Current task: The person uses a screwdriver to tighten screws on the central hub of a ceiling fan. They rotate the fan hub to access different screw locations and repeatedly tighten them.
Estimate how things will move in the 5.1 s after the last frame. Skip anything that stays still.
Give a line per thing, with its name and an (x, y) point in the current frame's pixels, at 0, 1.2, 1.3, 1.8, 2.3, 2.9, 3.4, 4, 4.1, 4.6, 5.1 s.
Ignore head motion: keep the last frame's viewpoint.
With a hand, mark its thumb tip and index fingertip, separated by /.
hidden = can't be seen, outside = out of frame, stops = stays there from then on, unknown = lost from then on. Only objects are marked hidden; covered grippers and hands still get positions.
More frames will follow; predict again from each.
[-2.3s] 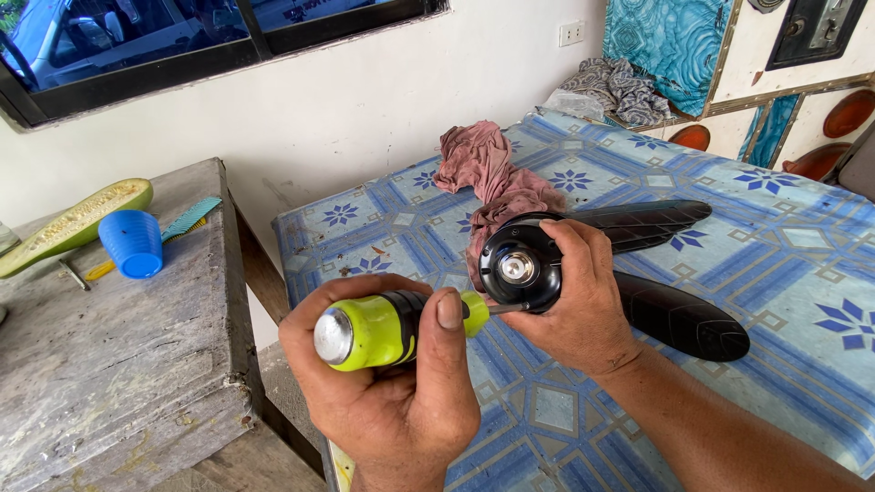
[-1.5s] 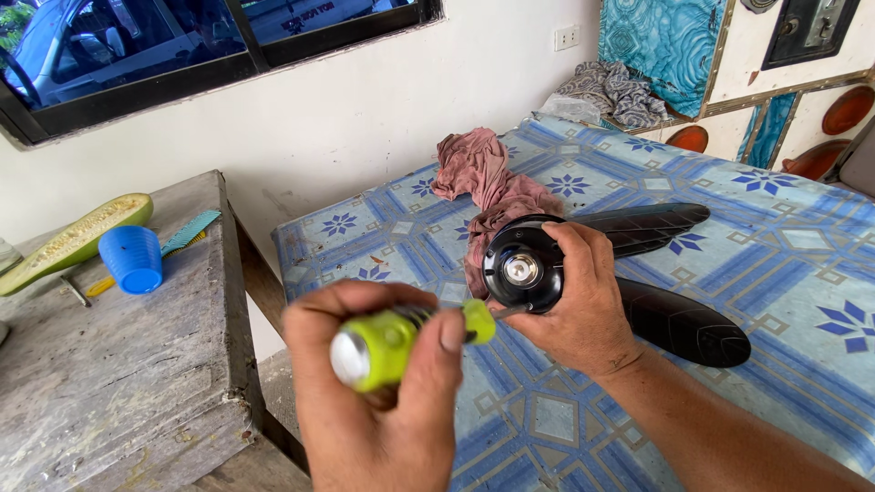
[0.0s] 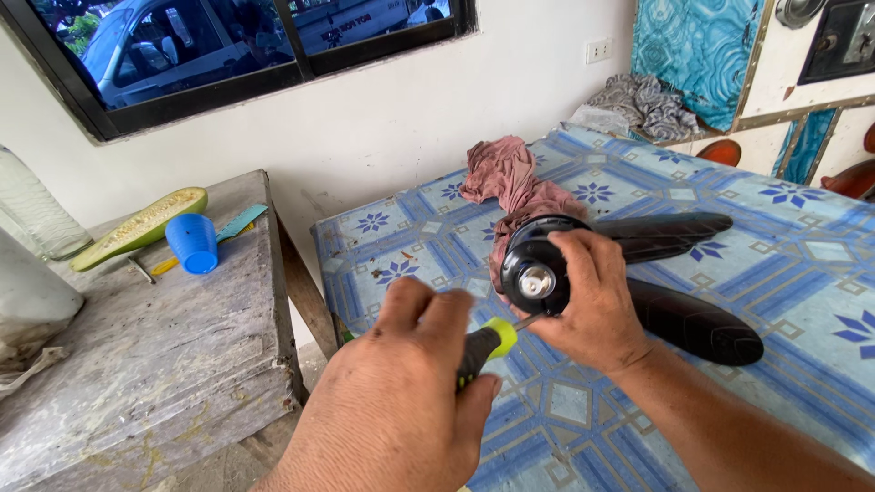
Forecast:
green and black screwdriver: (481, 346) (493, 347) (502, 350) (460, 354) (475, 365) (455, 362) (488, 366) (486, 374) (473, 380) (482, 378) (464, 386)
black ceiling fan motor hub: (544, 267) (538, 274) (537, 275) (531, 276) (533, 270) (529, 270) (531, 274) (530, 273) (529, 274) stops
left hand: (478, 391)/(451, 332) (480, 429)/(446, 389) (486, 409)/(452, 375) (447, 375)/(446, 382) (454, 407)/(455, 397) (430, 376)/(449, 370) (480, 417)/(478, 380) (469, 414)/(460, 388) (457, 415)/(445, 396) (459, 416)/(456, 401) (434, 408)/(446, 399)
right hand: (523, 304)/(555, 234) (515, 317)/(541, 242) (516, 319)/(540, 242) (511, 322)/(531, 242) (511, 308)/(535, 237) (507, 310)/(530, 236) (514, 316)/(530, 244) (508, 316)/(526, 241) (510, 319)/(528, 241) (506, 319)/(522, 246) (503, 321)/(521, 247)

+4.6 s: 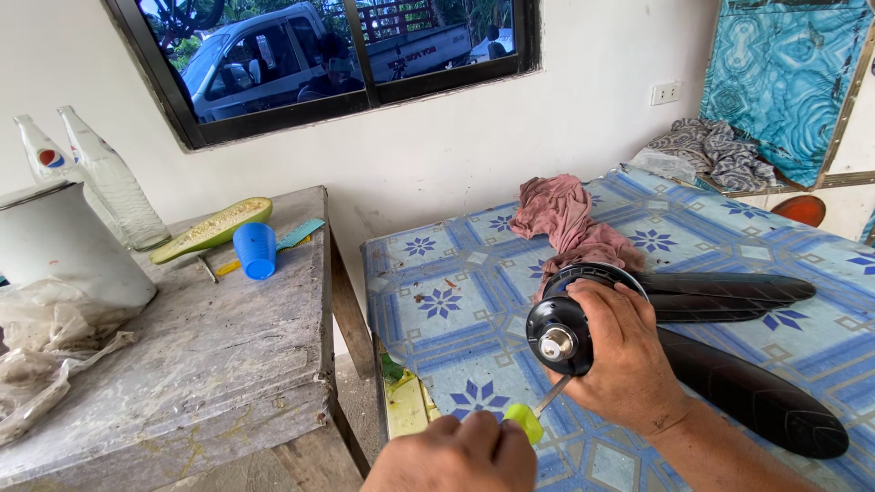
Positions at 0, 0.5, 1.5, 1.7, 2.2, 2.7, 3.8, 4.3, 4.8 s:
green and black screwdriver: (518, 424) (499, 430) (515, 418) (496, 409) (519, 407) (486, 405) (484, 393) (516, 400) (498, 418)
left hand: (491, 461)/(489, 444) (467, 449)/(479, 441) (488, 477)/(488, 438) (463, 458)/(471, 437) (502, 453)/(493, 432) (453, 459)/(469, 437) (476, 409)/(461, 417) (496, 471)/(490, 427) (482, 459)/(473, 451)

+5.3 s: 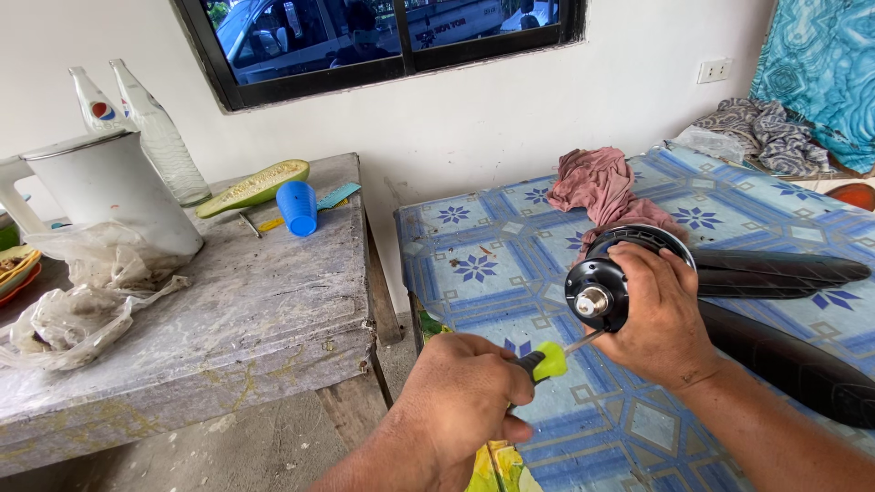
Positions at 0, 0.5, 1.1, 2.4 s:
green and black screwdriver: (533, 365) (562, 359) (567, 368) (505, 334)
left hand: (532, 386)/(525, 376) (529, 426)/(530, 389) (550, 442)/(542, 403) (511, 364)/(500, 344)
right hand: (583, 320)/(615, 252) (582, 327)/(611, 255) (590, 318)/(618, 251) (581, 311)/(643, 236)

